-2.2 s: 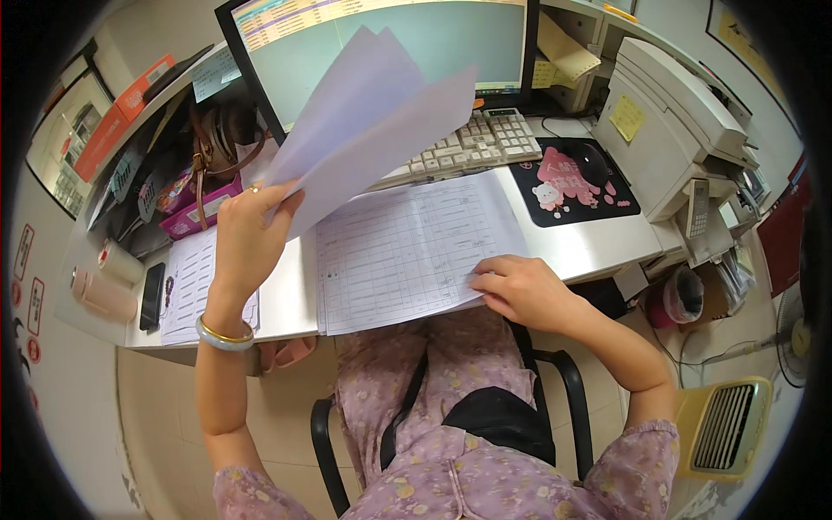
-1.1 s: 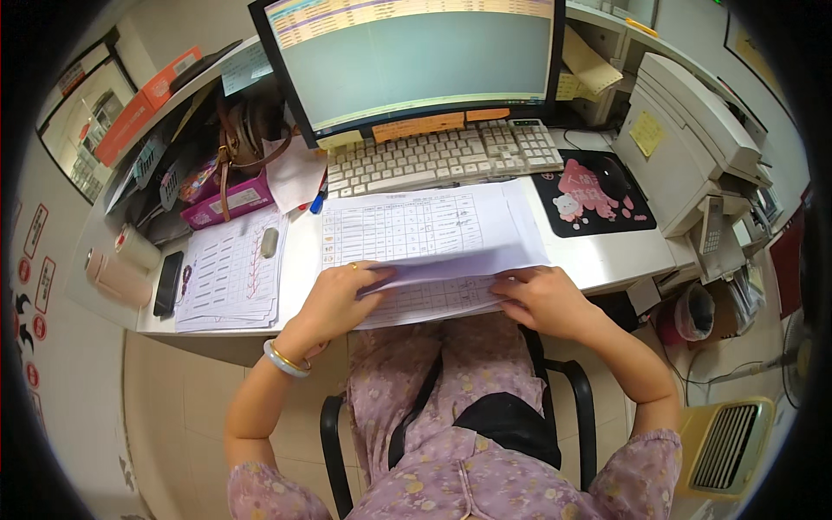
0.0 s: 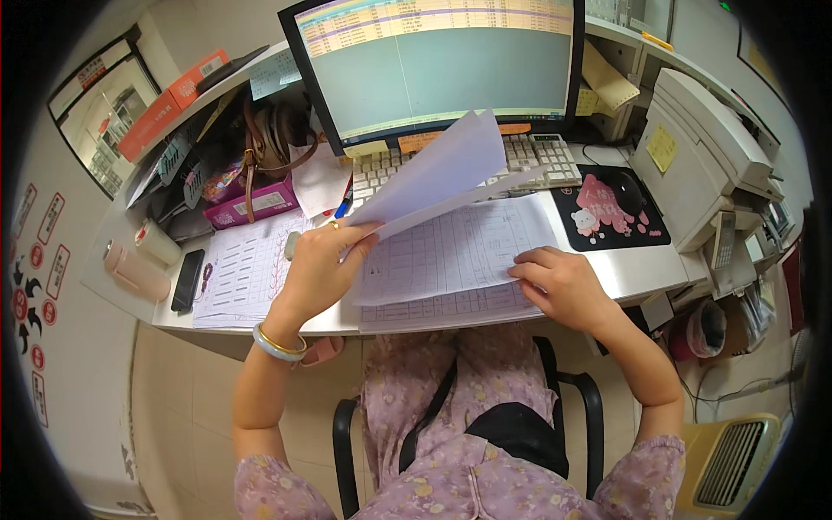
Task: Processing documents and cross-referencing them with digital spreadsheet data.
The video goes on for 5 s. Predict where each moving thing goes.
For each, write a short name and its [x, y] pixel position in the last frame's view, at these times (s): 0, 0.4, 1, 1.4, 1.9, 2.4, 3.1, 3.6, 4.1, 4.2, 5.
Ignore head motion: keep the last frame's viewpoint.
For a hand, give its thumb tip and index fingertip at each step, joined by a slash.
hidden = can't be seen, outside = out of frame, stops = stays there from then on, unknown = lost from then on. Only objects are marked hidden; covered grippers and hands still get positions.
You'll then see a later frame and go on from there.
bunch of printed table forms: [429, 182] [433, 173] [394, 192] [389, 206] [392, 239] [364, 231] [346, 225] [351, 233] [380, 250] [390, 258] [396, 280]
mostly blank sheet with a small table: hidden hidden [475, 252] [470, 264] [485, 264] [458, 265] [458, 266] [458, 266] [478, 267] [489, 269] [519, 260]
left hand: [367, 243]/[375, 227] [364, 251]/[371, 233] [392, 301]/[374, 253] [378, 308]/[371, 281] [330, 319]/[347, 296] [303, 315]/[300, 282] [298, 309]/[289, 284] [300, 309]/[290, 286] [318, 329]/[325, 305] [325, 332]/[337, 307] [355, 350]/[359, 325]
right hand: [522, 284]/[515, 275] [518, 295]/[510, 282] [522, 309]/[527, 281] [530, 316]/[526, 289] [541, 315]/[533, 296] stops

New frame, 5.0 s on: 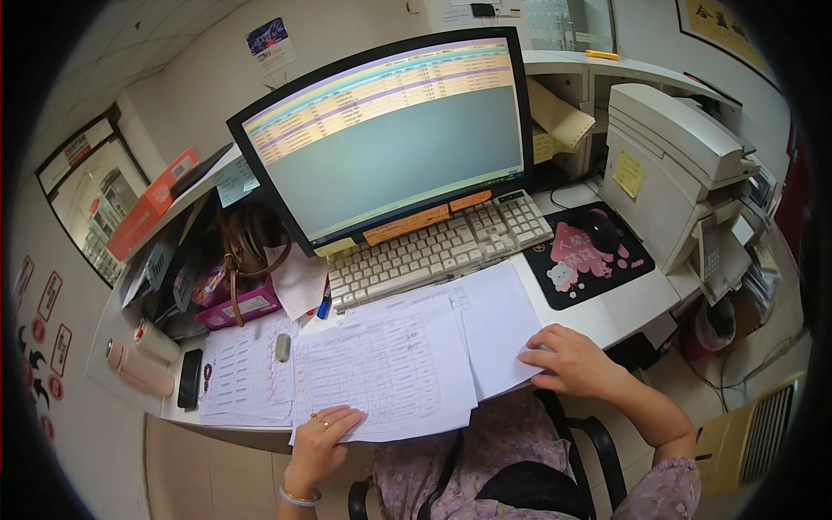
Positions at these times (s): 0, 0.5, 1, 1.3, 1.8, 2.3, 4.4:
bunch of printed table forms: [383, 370] [381, 370] [373, 353] [377, 345] [380, 349] [390, 365] [397, 356]
mostly blank sheet with a small table: [501, 331] [501, 331] [472, 347] [498, 329] stops
left hand: [356, 439]/[355, 417] [354, 441]/[356, 417] [335, 424]/[341, 403] [343, 419]/[355, 401] [359, 429]/[367, 419] [371, 378]/[364, 358] [385, 411]/[371, 348]
right hand: [533, 381]/[522, 361] [533, 380]/[522, 360] [532, 377]/[521, 355] [531, 377]/[521, 352] [580, 235]/[583, 207] [585, 234]/[586, 209] [587, 235]/[589, 215]

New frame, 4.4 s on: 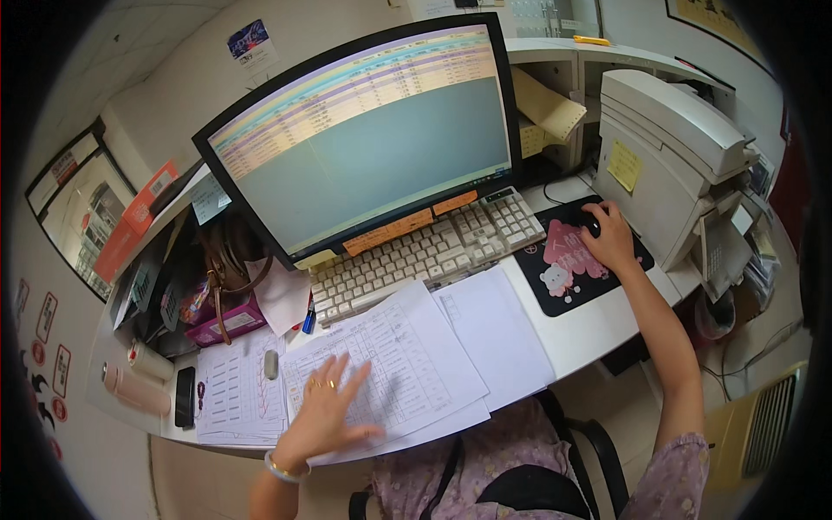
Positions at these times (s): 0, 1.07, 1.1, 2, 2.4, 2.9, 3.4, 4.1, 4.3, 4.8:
left hand: [377, 427]/[359, 364] [353, 452]/[368, 416] [354, 452]/[368, 415] [362, 451]/[376, 413] unknown
right hand: [582, 231]/[584, 210] [580, 230]/[582, 210] [580, 230]/[583, 211] [584, 227]/[585, 207] [581, 226]/[583, 208] [581, 226]/[583, 207] [581, 225]/[582, 205] [582, 229]/[584, 210] [582, 230]/[583, 210] [566, 221]/[557, 202]

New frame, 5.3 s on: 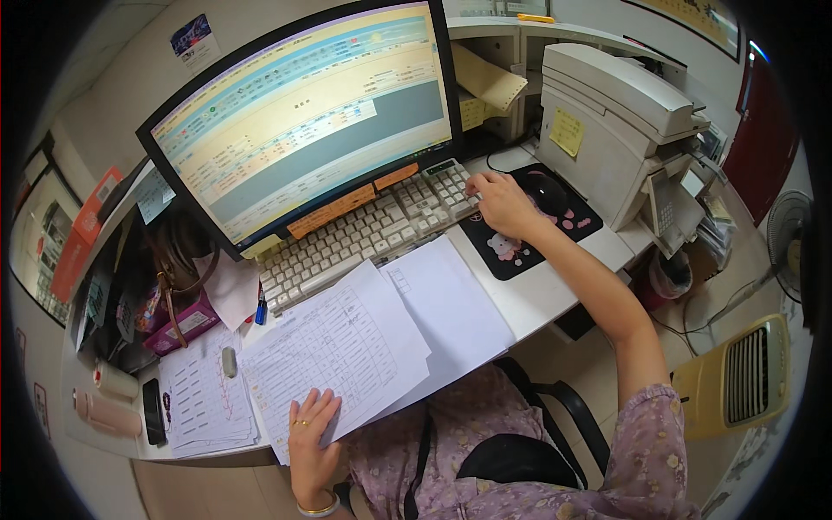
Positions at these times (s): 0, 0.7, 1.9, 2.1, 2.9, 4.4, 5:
bunch of printed table forms: [338, 354] [334, 354] [317, 352] [323, 353] [269, 324] [235, 298] [240, 313]
left hand: [329, 441]/[334, 402] [328, 440]/[333, 402] [344, 423]/[340, 399] [343, 421]/[342, 397] [270, 415]/[266, 413] [263, 392]/[258, 387] [278, 404]/[274, 396]
right hand: [479, 200]/[468, 191] [476, 193]/[467, 181] [528, 200]/[525, 177] [530, 198]/[525, 177] [530, 190]/[530, 169] [488, 366]/[463, 326] [505, 285]/[487, 256]

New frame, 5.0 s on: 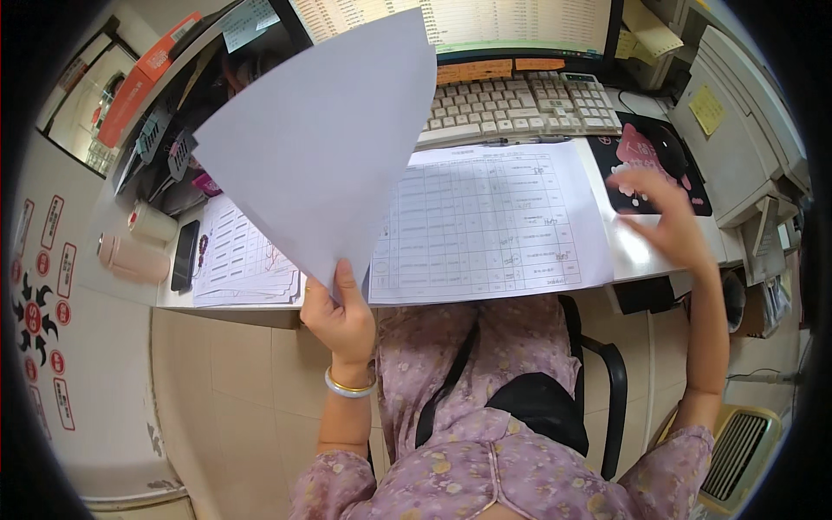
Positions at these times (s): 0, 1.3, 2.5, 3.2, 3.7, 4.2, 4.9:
bunch of printed table forms: [325, 149] [400, 183] [405, 198] [417, 190] [421, 210] [418, 206] [418, 185]
left hand: [337, 263]/[334, 254] [437, 309]/[392, 258] [418, 293]/[395, 260] [422, 289]/[399, 256] [451, 289]/[426, 254] [454, 280]/[432, 246] [434, 296]/[406, 254]
right hand: [621, 223]/[615, 184] [653, 151]/[656, 127] [650, 147]/[655, 129] [656, 143]/[661, 121] [617, 128]/[611, 108] unknown

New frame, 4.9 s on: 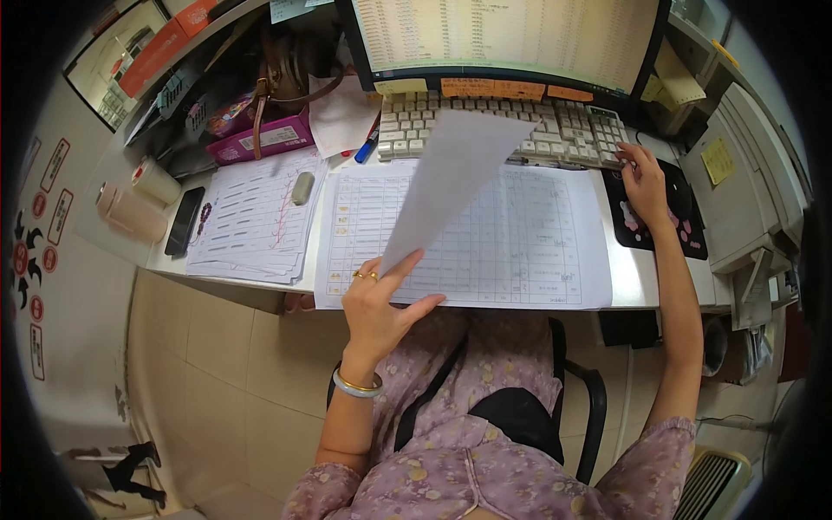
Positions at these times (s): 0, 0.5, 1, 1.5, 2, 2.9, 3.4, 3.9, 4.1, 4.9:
bunch of printed table forms: [435, 188] [433, 188] [435, 187] [433, 186] [416, 194] [412, 177] [404, 174] stops
left hand: [434, 299]/[414, 254] [432, 299]/[409, 254] [434, 298]/[412, 254] [428, 299]/[410, 254] [421, 301]/[400, 258] [426, 301]/[401, 254] [420, 305]/[398, 259] [417, 301]/[394, 256] stops
right hand: [626, 165]/[618, 146] [623, 165]/[614, 148] [626, 167]/[617, 149] [622, 168]/[612, 145] [620, 164]/[613, 148] [620, 162]/[612, 146] [620, 158]/[616, 146] [613, 158]/[609, 150] [608, 148]/[604, 129] [618, 148]/[617, 137]

